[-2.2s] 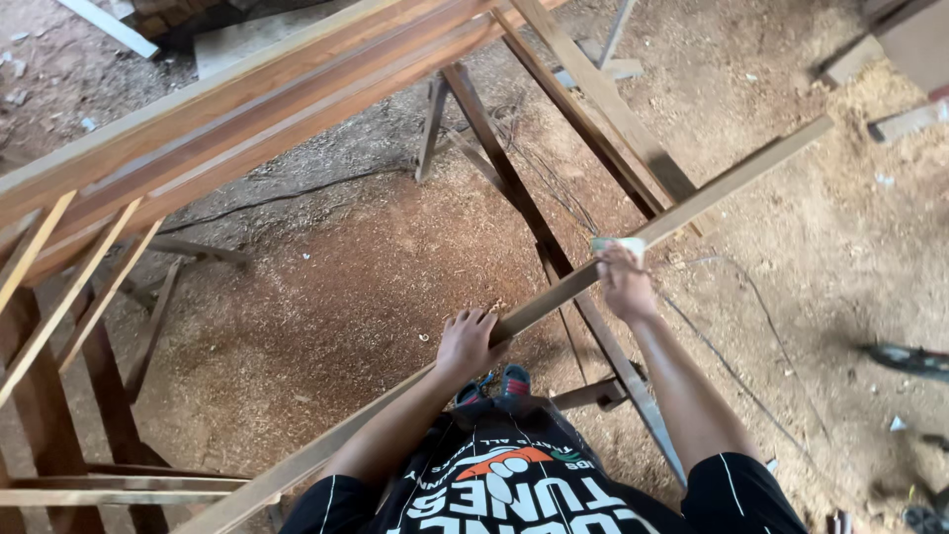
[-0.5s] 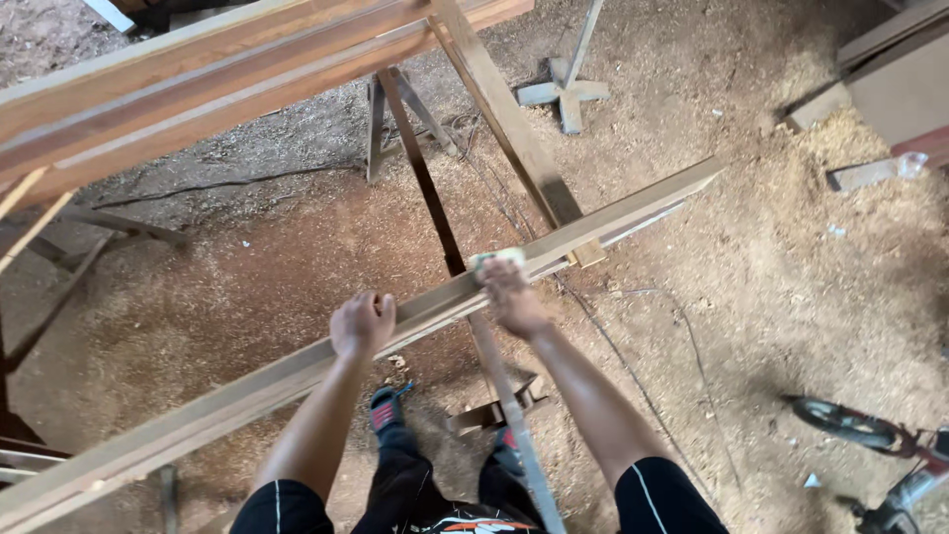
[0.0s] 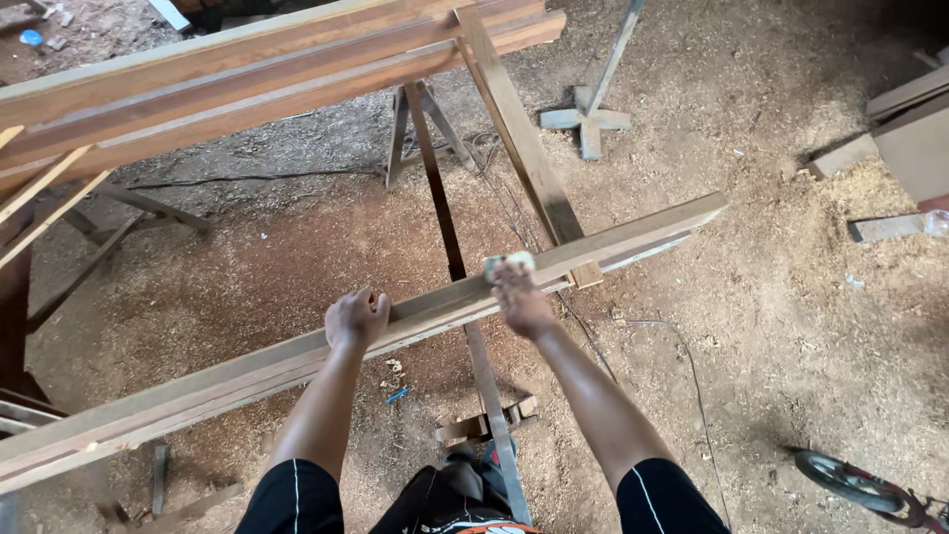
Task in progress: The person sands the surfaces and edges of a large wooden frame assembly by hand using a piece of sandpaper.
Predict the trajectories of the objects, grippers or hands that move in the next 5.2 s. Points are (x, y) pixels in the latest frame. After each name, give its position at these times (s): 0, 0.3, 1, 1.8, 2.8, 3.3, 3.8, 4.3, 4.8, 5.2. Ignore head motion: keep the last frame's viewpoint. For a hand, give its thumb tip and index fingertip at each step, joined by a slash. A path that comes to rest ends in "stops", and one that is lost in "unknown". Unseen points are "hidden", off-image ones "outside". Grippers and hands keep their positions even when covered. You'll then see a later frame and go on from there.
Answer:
folded piece of sandpaper: (509, 267) (545, 261) (526, 251) (477, 259) (521, 307) (532, 314) (486, 305) (473, 300) (460, 297) (545, 288)
left hand: (384, 296)/(369, 310) (383, 297)/(371, 308) (373, 297)/(362, 310) (352, 300)/(347, 310) (346, 328)/(334, 336) (428, 339)/(395, 329) (454, 333)/(414, 313) (451, 329)/(413, 311) (449, 333)/(417, 308) (449, 319)/(420, 301)
right hand: (495, 286)/(491, 263) (536, 278)/(529, 265) (513, 266)/(510, 253) (458, 277)/(459, 260) (509, 330)/(498, 316) (539, 341)/(524, 328) (497, 333)/(482, 322) (487, 324)/(469, 315) (477, 320)/(463, 317) (556, 299)/(539, 292)

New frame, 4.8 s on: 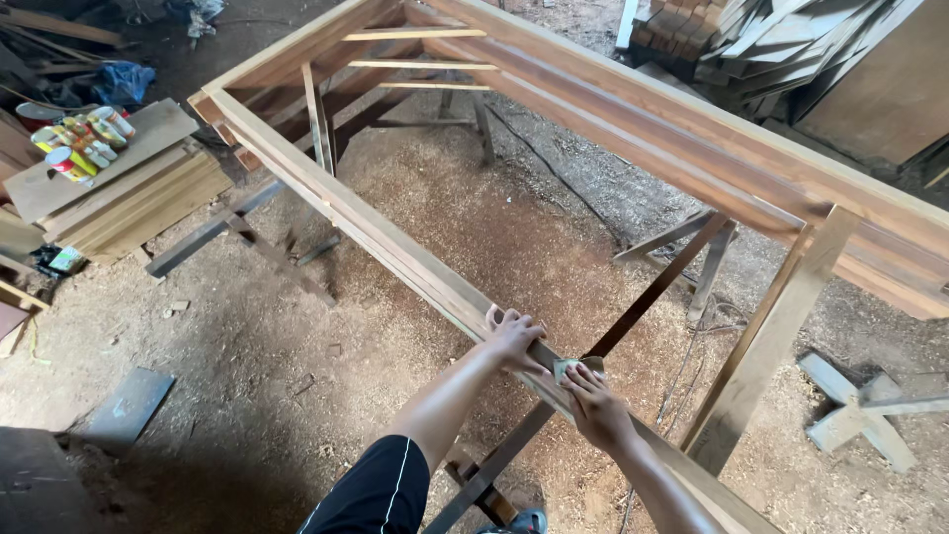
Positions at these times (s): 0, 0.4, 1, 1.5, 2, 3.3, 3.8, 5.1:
folded piece of sandpaper: (578, 369) (643, 438) (646, 426) (631, 431) (617, 422) (628, 436) (612, 479) (622, 520)
left hand: (544, 381)/(544, 342) (555, 373)/(551, 340) (546, 372)/(541, 343) (535, 368)/(531, 341) (534, 372)/(532, 343) (535, 371)/(530, 342) (574, 419)/(567, 397) (593, 455)/(582, 453)
right hand: (571, 396)/(565, 383) (642, 456)/(636, 435) (658, 457)/(635, 432) (626, 455)/(616, 440) (614, 447)/(607, 435) (617, 461)/(613, 443) (597, 507)/(593, 489) outside/(608, 531)

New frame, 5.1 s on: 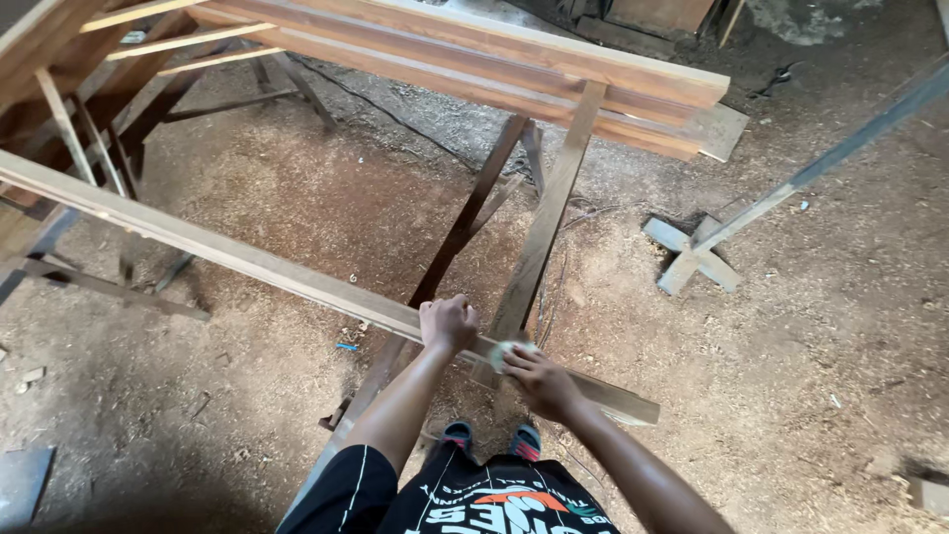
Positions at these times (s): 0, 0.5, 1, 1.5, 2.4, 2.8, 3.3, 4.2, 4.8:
folded piece of sandpaper: (512, 355) (505, 356) (511, 360) (533, 363) (549, 367) (523, 343) (561, 358) (547, 365) (562, 379)
left hand: (472, 307)/(465, 312) (466, 313)/(460, 319) (461, 315)/(456, 324) (461, 319)/(456, 325) (473, 313)/(467, 318) (478, 309)/(470, 315) (474, 310)/(468, 316) (486, 326)/(481, 332) (486, 330)/(479, 336)
right hand: (508, 380)/(504, 369) (508, 379)/(501, 370) (510, 383)/(504, 371) (525, 386)/(521, 370) (544, 382)/(539, 373) (508, 362)/(511, 350) (546, 374)/(545, 361) (538, 388)/(534, 373) (559, 406)/(552, 391)

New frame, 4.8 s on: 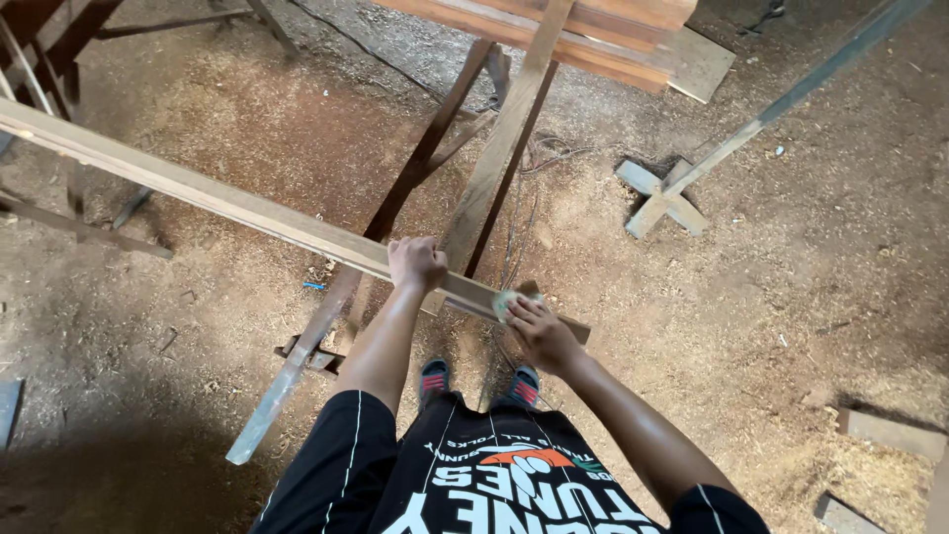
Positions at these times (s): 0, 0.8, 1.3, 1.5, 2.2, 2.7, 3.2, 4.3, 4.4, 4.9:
folded piece of sandpaper: (515, 303) (553, 330) (562, 323) (554, 319) (486, 296) (486, 299) (475, 298) (438, 273) (413, 265) (425, 266)
left hand: (438, 255)/(432, 261) (445, 268)/(436, 269) (454, 258)/(444, 275) (451, 258)/(444, 274) (454, 257)/(440, 256) (364, 231)/(341, 221) (368, 231)/(358, 228) (365, 234)/(357, 229) (366, 234)/(357, 227) (330, 229)/(288, 214)
right hand: (510, 328)/(505, 315) (563, 324)/(553, 325) (560, 313)/(552, 326) (550, 309)/(543, 321) (486, 290)/(486, 308) (483, 291)/(479, 305) (476, 289)/(469, 296) (424, 263)/(422, 282) (405, 257)/(405, 280) (419, 256)/(422, 270)

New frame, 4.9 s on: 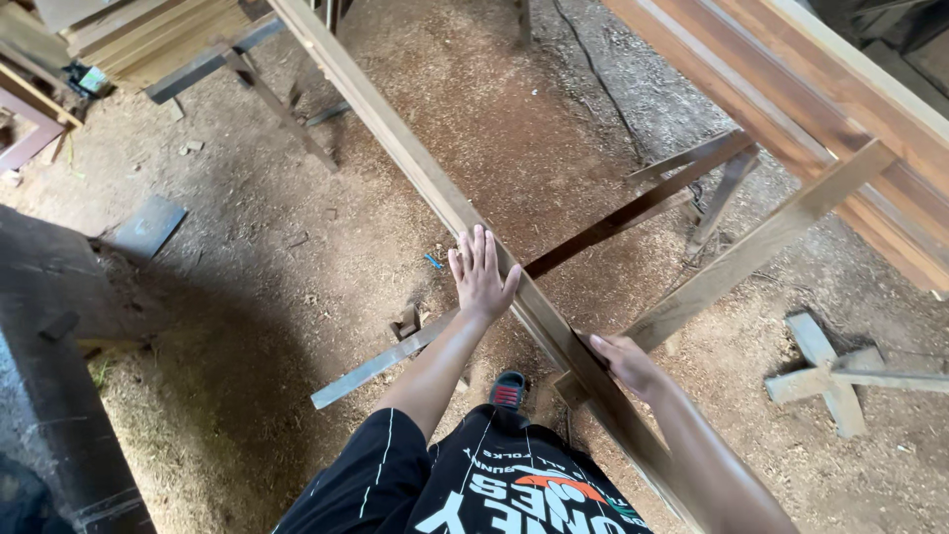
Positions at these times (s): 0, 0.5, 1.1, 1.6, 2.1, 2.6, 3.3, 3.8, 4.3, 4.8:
folded piece of sandpaper: (590, 347) (605, 368) (566, 318) (539, 288) (507, 247) (494, 236) (470, 208) (465, 204) (479, 234) (487, 252)
left hand: (516, 265)/(483, 231) (523, 278)/(492, 240) (519, 285)/(481, 255) (487, 270)/(476, 254) (462, 265)/(467, 246) (457, 260)/(456, 243) (440, 285)/(435, 277) (437, 290)/(432, 281) stops
right hand: (592, 338)/(583, 346) (603, 356)/(589, 363) (566, 302)/(549, 313) (529, 269)/(520, 275) (504, 277)/(499, 259) (497, 281)/(477, 256) (477, 238)/(479, 232) (477, 242)/(480, 240) (499, 264)/(507, 263) (502, 278)/(510, 274)

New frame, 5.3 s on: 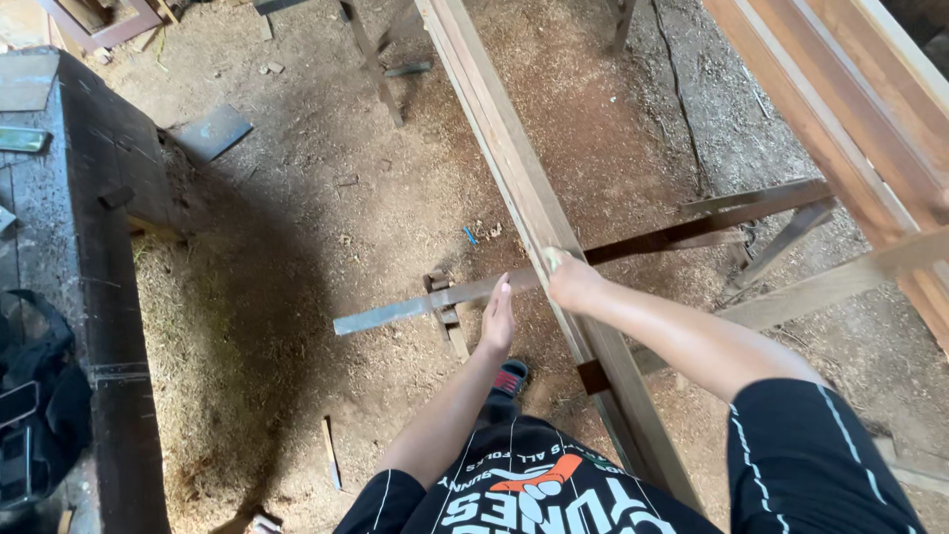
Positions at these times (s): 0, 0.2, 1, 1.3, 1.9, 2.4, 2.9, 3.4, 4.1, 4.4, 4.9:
folded piece of sandpaper: (553, 258) (547, 284) (553, 286) (577, 318) (580, 335) (569, 318) (566, 328) (574, 355) (587, 393) (578, 362) (606, 407)
left hand: (505, 290)/(507, 278) (513, 293)/(517, 279) (521, 292)/(519, 275) (546, 298)/(533, 272) (560, 308)/(541, 273) (558, 309)/(541, 272) (558, 318)/(552, 287) (557, 340)/(547, 295) (559, 352)/(550, 306) (557, 350)/(551, 304) (572, 351)/(557, 301)
right hand: (563, 292)/(569, 287) (553, 315)/(560, 311) (561, 304)/(561, 309) (573, 336)/(568, 325) (569, 357)/(563, 338) (559, 344)/(552, 319) (563, 358)/(558, 331) (569, 386)/(566, 365) (595, 417)/(589, 392) (565, 391)/(577, 361) (596, 435)/(593, 405)

